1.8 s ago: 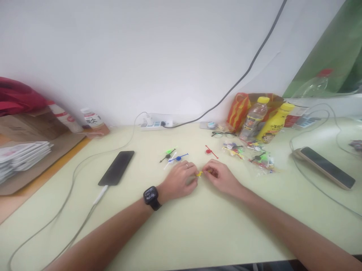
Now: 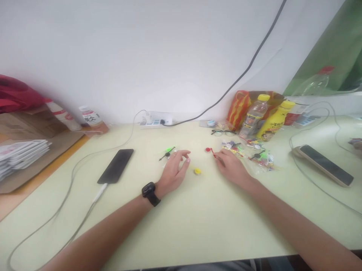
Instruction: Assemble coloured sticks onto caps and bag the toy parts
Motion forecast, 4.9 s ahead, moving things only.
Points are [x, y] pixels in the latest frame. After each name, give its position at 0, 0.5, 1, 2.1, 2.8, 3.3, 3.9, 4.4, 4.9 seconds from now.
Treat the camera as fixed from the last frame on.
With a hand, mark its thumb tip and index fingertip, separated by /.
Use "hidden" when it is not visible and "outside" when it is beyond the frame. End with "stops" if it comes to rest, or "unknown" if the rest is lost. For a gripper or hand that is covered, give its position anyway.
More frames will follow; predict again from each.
red arrow stick: [213, 154] [215, 156] [218, 152] [216, 150] [218, 145] [216, 150] [213, 159] [212, 162] [200, 161]
left hand: [188, 160]/[191, 155] [188, 160]/[192, 155] [188, 160]/[192, 155] [188, 160]/[192, 156] [189, 161]/[192, 156] [189, 161]/[192, 157] [189, 161]/[192, 157] [189, 161]/[193, 157] [192, 179]/[205, 170]
right hand: [218, 160]/[213, 159] [219, 155]/[218, 157] [219, 151]/[220, 157] [218, 152]/[221, 153] [218, 151]/[221, 149] [223, 148]/[220, 150] [221, 157]/[219, 155] [220, 159]/[218, 156] [207, 167]/[206, 166]

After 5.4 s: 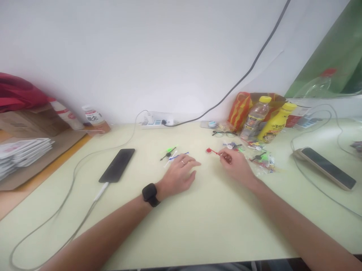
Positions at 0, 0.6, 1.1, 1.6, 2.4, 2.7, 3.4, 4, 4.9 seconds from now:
red arrow stick: [216, 153] [216, 155] [203, 167] [198, 173] [197, 173] [199, 172] stops
red round cap: [209, 151] [209, 151] [194, 173] [198, 175] [198, 175] stops
left hand: [194, 173]/[202, 168] [198, 178]/[201, 164] [198, 178]/[198, 176] [201, 179]/[201, 178] [202, 180]/[200, 177] [201, 179]/[202, 177] [201, 175]/[201, 162] [190, 158]/[192, 155] [189, 158]/[193, 155]
right hand: [223, 159]/[218, 157] [222, 162]/[218, 160] [213, 170]/[211, 170] [204, 174]/[203, 173] [202, 176]/[202, 177] [204, 172]/[205, 173] [207, 168]/[206, 165] [214, 157]/[221, 171] [211, 161]/[217, 174]

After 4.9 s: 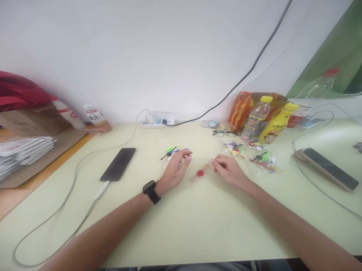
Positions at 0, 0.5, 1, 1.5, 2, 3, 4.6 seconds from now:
red arrow stick: [200, 172] [200, 172] [200, 172] [200, 172] [200, 172] [200, 172] [212, 194]
red round cap: [200, 173] [200, 173] [200, 173] [200, 173] [200, 173] [200, 173] [211, 194]
green arrow spinner: [170, 150] [170, 150] [170, 150] [170, 150] [182, 149] [193, 156] hidden
blue arrow spinner: [175, 152] [175, 152] [175, 152] [175, 152] [178, 152] [189, 158] [213, 186]
black arrow spinner: [169, 154] [169, 154] [169, 154] [169, 154] [171, 155] [181, 161] hidden
left hand: [190, 158]/[193, 155] [190, 158]/[193, 155] [190, 158]/[193, 155] [181, 150]/[182, 144] [182, 155]/[183, 150] [189, 161]/[194, 158] [210, 201]/[221, 188]
right hand: [211, 161]/[217, 174] [211, 162]/[217, 174] [211, 161]/[217, 174] [212, 160]/[218, 173] [212, 161]/[219, 174] [212, 162]/[221, 175] [215, 160]/[210, 152]

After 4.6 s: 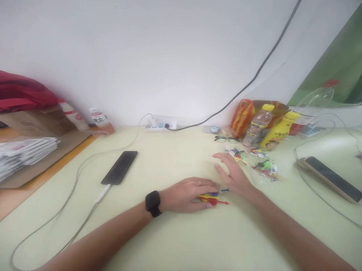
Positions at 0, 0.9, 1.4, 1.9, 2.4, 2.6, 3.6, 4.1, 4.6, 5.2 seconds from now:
clear plastic bag: hidden [227, 133] [223, 138] [216, 147] [203, 164] [201, 150] [204, 150] [205, 150] [202, 156] [195, 134]
right hand: [217, 166]/[213, 158] [225, 131]/[228, 129] unknown

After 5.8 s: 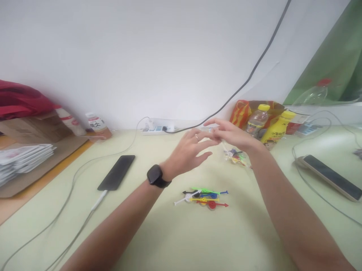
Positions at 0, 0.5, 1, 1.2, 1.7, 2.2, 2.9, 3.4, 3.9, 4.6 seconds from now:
green arrow spinner: [205, 191] [205, 191] [205, 191] [205, 191] [205, 191] [205, 191] [204, 190] [203, 166] [205, 126] [201, 138]
clear plastic bag: [213, 143] [216, 145] [211, 145] [212, 148] [208, 144] [192, 138] [185, 141] [186, 141] [196, 142] [201, 150]
left hand: [209, 152]/[220, 146] [208, 150]/[216, 148] [201, 136]/[202, 137] [199, 133]/[198, 135] [198, 137]/[199, 134] [180, 128]/[179, 130] [174, 135]/[175, 138] [170, 133]/[175, 137] [187, 144]/[186, 153] [194, 147]/[196, 152]
right hand: [214, 137]/[205, 128] [208, 138]/[200, 132] [223, 140]/[204, 130] [231, 148]/[197, 133] [217, 150]/[191, 139] [217, 155]/[192, 145] [212, 199]/[213, 190] [210, 169]/[209, 169] [211, 122]/[207, 125] [209, 132]/[203, 128]

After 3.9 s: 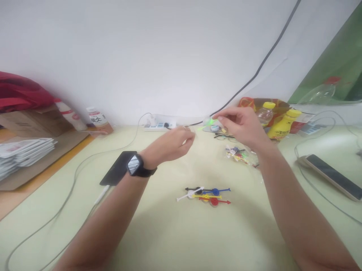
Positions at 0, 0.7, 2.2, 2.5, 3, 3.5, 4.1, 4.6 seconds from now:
green arrow spinner: [212, 123] [207, 135] [204, 155] [200, 152] [192, 153] [195, 154] stops
white arrow spinner: [191, 194] [191, 194] [191, 194] [191, 194] [188, 195] [190, 153] [205, 155] [203, 157]
clear plastic bag: [201, 139] [206, 147] [207, 149] [203, 144] [192, 142] [197, 143] [204, 145] [203, 148]
left hand: [192, 141]/[190, 149] [199, 144]/[200, 149] [202, 159]/[208, 150] [203, 155]/[204, 151] [201, 153]/[199, 151] unknown
right hand: [217, 118]/[213, 122] [215, 128]/[209, 125] [211, 136]/[212, 138] [213, 129]/[212, 127] [188, 204]/[193, 197] [191, 148]/[192, 151] [218, 122]/[217, 117] [214, 127]/[211, 123]

